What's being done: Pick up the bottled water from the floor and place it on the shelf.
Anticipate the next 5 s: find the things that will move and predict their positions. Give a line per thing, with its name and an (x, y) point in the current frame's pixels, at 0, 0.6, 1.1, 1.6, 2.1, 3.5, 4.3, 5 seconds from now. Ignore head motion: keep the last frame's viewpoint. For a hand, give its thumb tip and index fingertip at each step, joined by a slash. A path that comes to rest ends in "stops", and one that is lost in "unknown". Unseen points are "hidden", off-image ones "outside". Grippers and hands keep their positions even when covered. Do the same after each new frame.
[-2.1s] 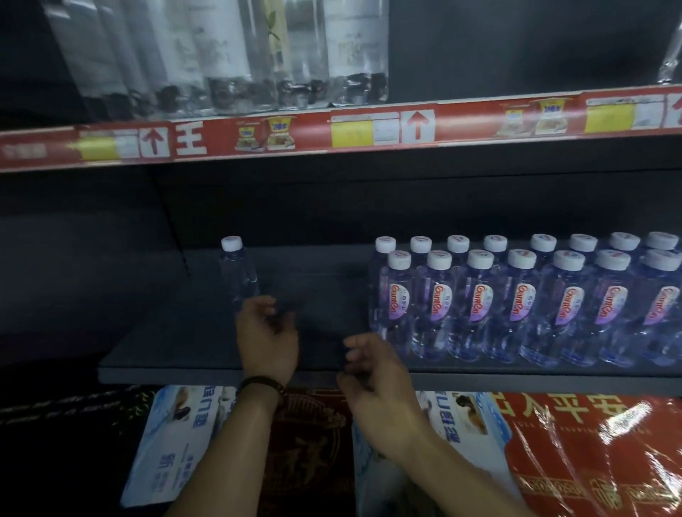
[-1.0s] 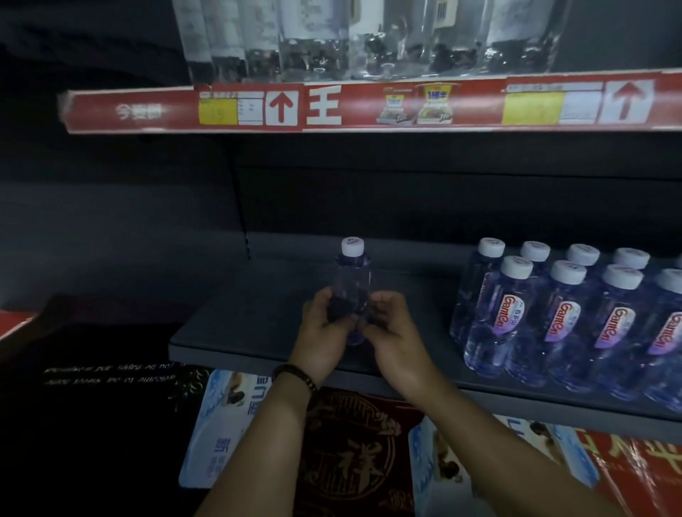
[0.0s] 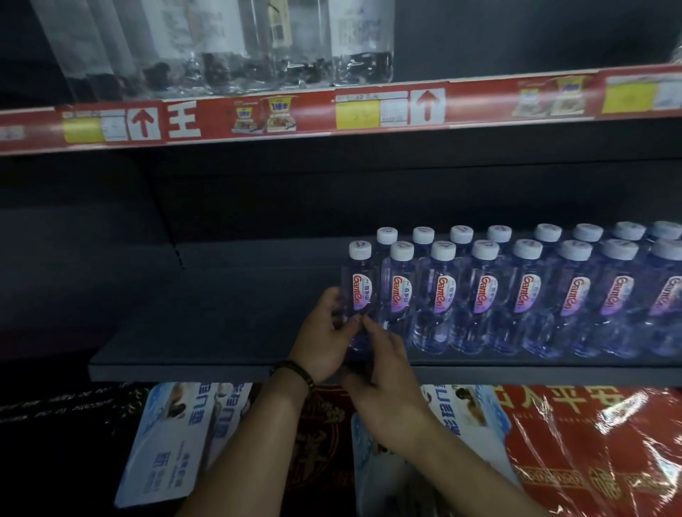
clear honeysuckle water bottle: (362, 32) (362, 32) (362, 32) (362, 32) (362, 32) (362, 32) outside outside
left hand: (358, 317)/(357, 297) (395, 316)/(360, 275) unknown
right hand: (349, 371)/(363, 312) (509, 313)/(515, 290) unknown

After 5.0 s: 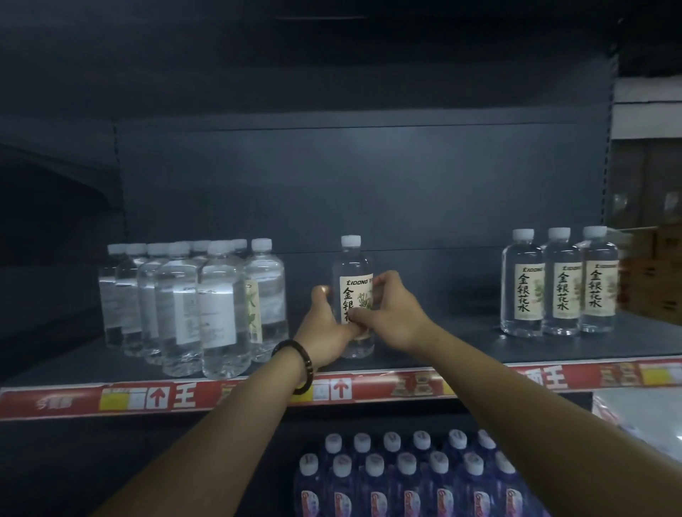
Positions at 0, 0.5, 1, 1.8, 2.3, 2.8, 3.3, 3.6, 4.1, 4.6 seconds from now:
clear honeysuckle water bottle: (354, 297) (493, 296) (607, 293) (633, 290) (639, 289) stops
clear honeysuckle water bottle: (265, 301) (265, 301) (265, 301) (265, 301) (265, 301) (265, 301) (270, 303) (289, 301) (341, 300) (467, 295)
left hand: (365, 326)/(337, 293) (509, 335)/(478, 293) (613, 327)/(589, 305) (649, 333)/(612, 298) (573, 328)/(571, 327) (246, 350)/(244, 332) (251, 346)/(245, 302) (296, 344)/(276, 306) (342, 333)/(323, 305) (466, 325)/(457, 299)
right hand: (351, 313)/(371, 289) (479, 314)/(511, 287) (596, 318)/(629, 295) (622, 317)/(645, 297) (562, 291)/(570, 274) (284, 318)/(299, 292) (262, 318)/(281, 298) (289, 315)/(296, 295) (346, 298)/(352, 258) (486, 353)/(474, 303)

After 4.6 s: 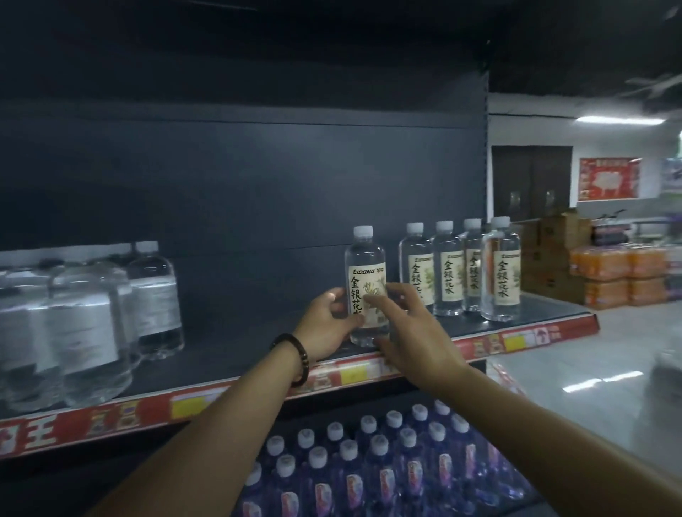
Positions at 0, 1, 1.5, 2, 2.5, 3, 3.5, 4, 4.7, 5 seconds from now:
clear honeysuckle water bottle: (367, 287) (463, 275) (470, 274) stops
clear honeysuckle water bottle: (85, 327) (85, 327) (85, 327) (85, 327) (85, 327) (102, 323) (176, 308) (304, 290) (433, 279) (437, 278)
left hand: (363, 315)/(356, 291) (460, 316)/(445, 291) (467, 315)/(456, 292) (416, 306)/(422, 296) (92, 370)/(84, 337) (113, 361)/(82, 329) (181, 325)/(169, 317) (309, 318)/(296, 301) (433, 301)/(420, 289) (436, 299)/(432, 291)
right hand: (380, 339)/(368, 293) (474, 330)/(467, 297) (479, 336)/(477, 303) (437, 335)/(433, 312) (158, 358)/(161, 335) (112, 339)/(134, 312) (197, 359)/(186, 310) (315, 348)/(307, 304) (442, 341)/(439, 299) (450, 342)/(446, 297)

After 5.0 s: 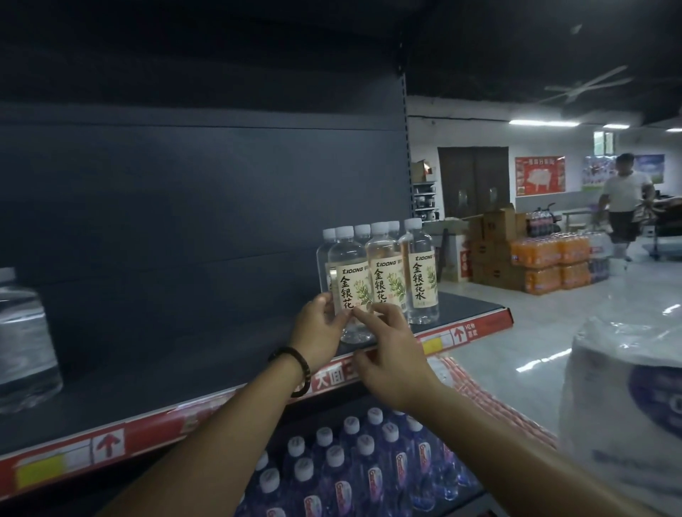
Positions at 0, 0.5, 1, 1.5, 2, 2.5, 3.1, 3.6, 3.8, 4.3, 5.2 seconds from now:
clear honeysuckle water bottle: outside outside outside outside outside (103, 334) (263, 297) (295, 287) (295, 287) (290, 284) (290, 284)
left hand: (349, 308)/(346, 300) (348, 318)/(335, 298) outside outside outside (81, 365)/(85, 360) (259, 318)/(255, 306) (291, 308)/(284, 292) (291, 309)/(291, 294) (235, 322)/(248, 305) outside
right hand: (359, 353)/(356, 305) (351, 352)/(350, 311) (51, 419)/(51, 372) outside outside (133, 364)/(132, 323) (266, 350)/(272, 310) (287, 346)/(300, 304) (283, 346)/(300, 307) (258, 347)/(264, 316) outside

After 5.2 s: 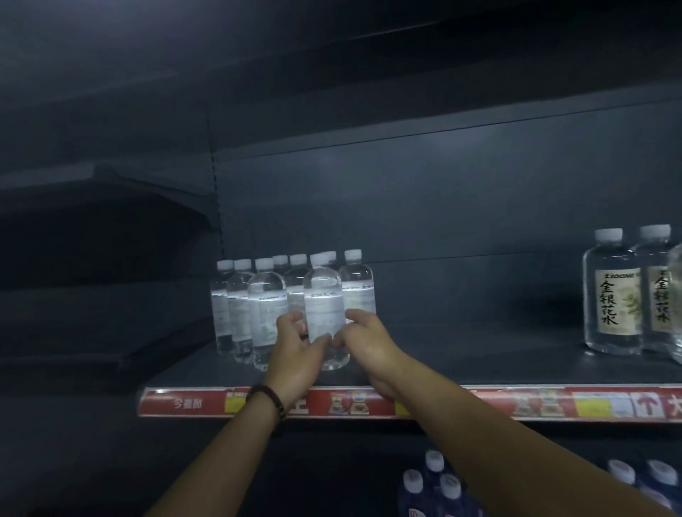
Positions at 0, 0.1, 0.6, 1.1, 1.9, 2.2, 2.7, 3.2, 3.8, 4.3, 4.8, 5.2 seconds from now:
clear honeysuckle water bottle: (325, 311) (327, 313) (386, 314) (538, 305) (644, 300) (649, 300) stops
clear honeysuckle water bottle: (358, 292) (358, 292) (358, 292) (358, 292) (358, 292) (358, 292) (358, 292) (358, 303) (402, 304) (520, 298) (574, 295) (578, 293)
left hand: (328, 333)/(307, 313) (329, 333)/(313, 315) (383, 319)/(373, 311) (539, 334)/(525, 310) (658, 332)/(635, 308) (657, 330)/(633, 306) (393, 336)/(397, 316) (358, 340)/(348, 308) (398, 327)/(393, 309) (511, 323)/(501, 309) (565, 319)/(553, 306) (575, 320)/(557, 306)
right hand: (334, 344)/(345, 313) (337, 350)/(346, 318) (416, 364)/(402, 315) (570, 392)/(558, 314) outside/(680, 319) outside/(677, 329) (469, 349)/(457, 330) (376, 333)/(369, 315) (431, 348)/(416, 311) (534, 362)/(532, 305) (573, 364)/(574, 326) (581, 358)/(576, 326)

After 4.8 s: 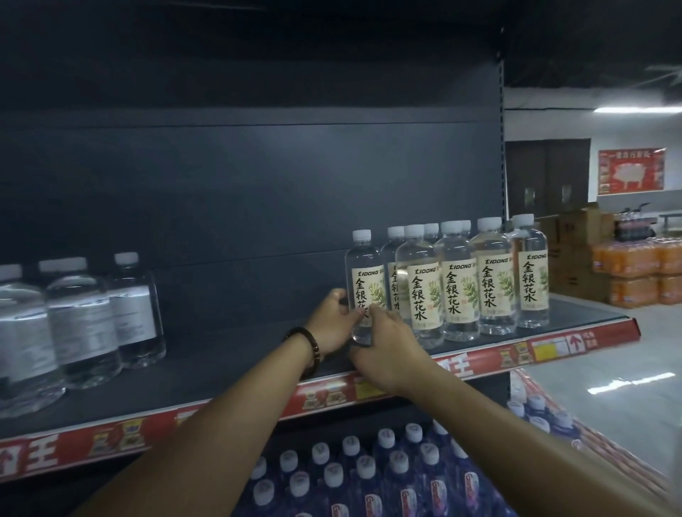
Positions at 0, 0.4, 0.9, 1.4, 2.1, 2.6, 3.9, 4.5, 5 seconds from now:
clear honeysuckle water bottle: (19, 343) (19, 343) (19, 343) (15, 338) (128, 328) (286, 306) (378, 293) stops
left hand: (364, 308)/(357, 298) (369, 309)/(362, 297) (101, 338)/(109, 315) outside (101, 365)/(104, 355) (275, 332)/(276, 318) (370, 316)/(366, 305) (306, 327)/(306, 315) (111, 358)/(117, 336)
right hand: (356, 351)/(366, 315) (360, 345)/(365, 315) (202, 349)/(187, 333) (37, 378)/(51, 334) (105, 361)/(136, 324) (292, 345)/(300, 300) (379, 380)/(381, 319) (325, 366)/(321, 330) (157, 348)/(171, 323)

